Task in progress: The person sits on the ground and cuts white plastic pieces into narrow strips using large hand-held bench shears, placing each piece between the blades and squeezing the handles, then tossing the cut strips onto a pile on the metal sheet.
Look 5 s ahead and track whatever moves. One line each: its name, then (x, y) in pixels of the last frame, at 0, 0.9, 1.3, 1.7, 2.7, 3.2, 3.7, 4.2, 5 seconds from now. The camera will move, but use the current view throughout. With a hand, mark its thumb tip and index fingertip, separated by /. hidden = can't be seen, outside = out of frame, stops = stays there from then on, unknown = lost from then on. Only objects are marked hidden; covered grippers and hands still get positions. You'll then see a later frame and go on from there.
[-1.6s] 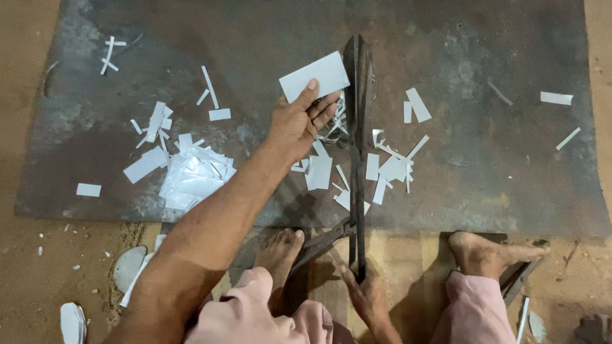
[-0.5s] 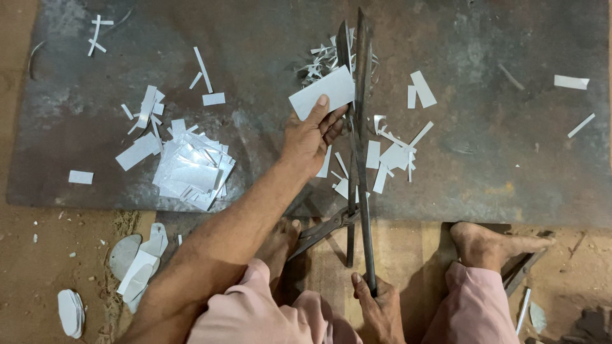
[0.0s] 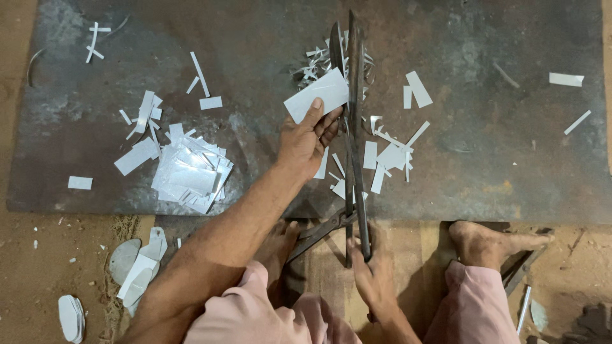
white plastic piece with tapered corners: (317, 96) (319, 93) (321, 88) (323, 77) (326, 89) (330, 80) (334, 76) (334, 76) (335, 109)
left hand: (319, 103)/(317, 103) (320, 100)/(325, 100) (322, 91)/(326, 92) (325, 77)/(326, 77) (326, 94)/(328, 95) (330, 83)/(333, 84) (334, 78)/(337, 78) (334, 77)/(339, 76) (337, 110)/(339, 111)
right hand: (356, 248)/(365, 232) (349, 233)/(366, 208) (349, 233)/(366, 209) (347, 229)/(367, 211) (363, 258)/(363, 273) (359, 253)/(358, 273) (351, 245)/(372, 226) (347, 237)/(355, 235) (347, 243)/(346, 256)

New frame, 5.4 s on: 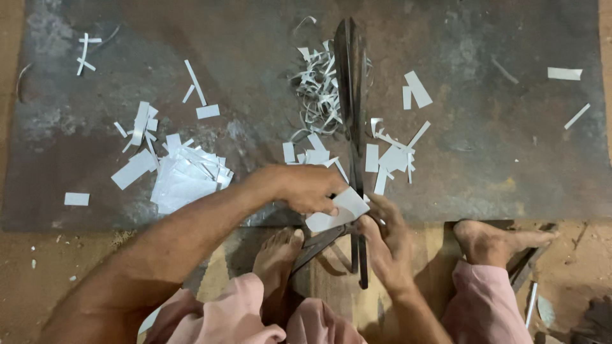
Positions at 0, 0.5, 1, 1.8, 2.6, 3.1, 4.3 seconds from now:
white plastic piece with tapered corners: (338, 210) (353, 191) (322, 59) (340, 96) (340, 97) (340, 100) (336, 112)
left hand: (335, 216)/(342, 208) (349, 188)/(338, 192) (316, 57)/(324, 71) (339, 92)/(344, 104) (338, 92)/(340, 107) (341, 95)/(341, 112) (338, 113)/(330, 117)
right hand: (367, 221)/(369, 204) (358, 193)/(363, 178) (356, 271)/(364, 281) (366, 279)/(371, 298) (353, 259)/(357, 251) (355, 258)/(359, 258) (357, 273)/(364, 247)

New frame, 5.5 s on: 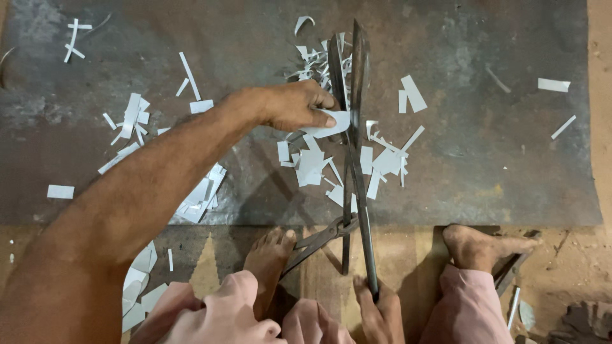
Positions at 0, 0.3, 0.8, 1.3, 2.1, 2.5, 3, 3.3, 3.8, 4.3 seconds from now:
white plastic piece with tapered corners: (327, 123) (326, 116) (283, 190) (265, 203) stops
white rectangular plastic piece: hidden hidden hidden hidden hidden (194, 190) (255, 189) (342, 184) (355, 172) (357, 187)
white rectangular plastic piece: hidden hidden hidden hidden hidden hidden hidden hidden (332, 150) (180, 173)
left hand: (333, 126)/(333, 115) (333, 121)/(335, 98) (273, 193)/(275, 189) (184, 178)/(199, 164) (177, 184)/(189, 171) (174, 182)/(190, 168) (242, 196)/(246, 180) (328, 185)/(341, 163) (320, 142)/(322, 132) (197, 192)/(153, 165)
right hand: (360, 284)/(359, 299) (354, 267)/(356, 288) (344, 247)/(347, 258) (348, 247)/(350, 266) (344, 248)/(348, 266) (343, 249)/(346, 269) (365, 228)/(367, 225) (359, 199)/(363, 184) (335, 191)/(366, 154) (353, 211)/(374, 183)

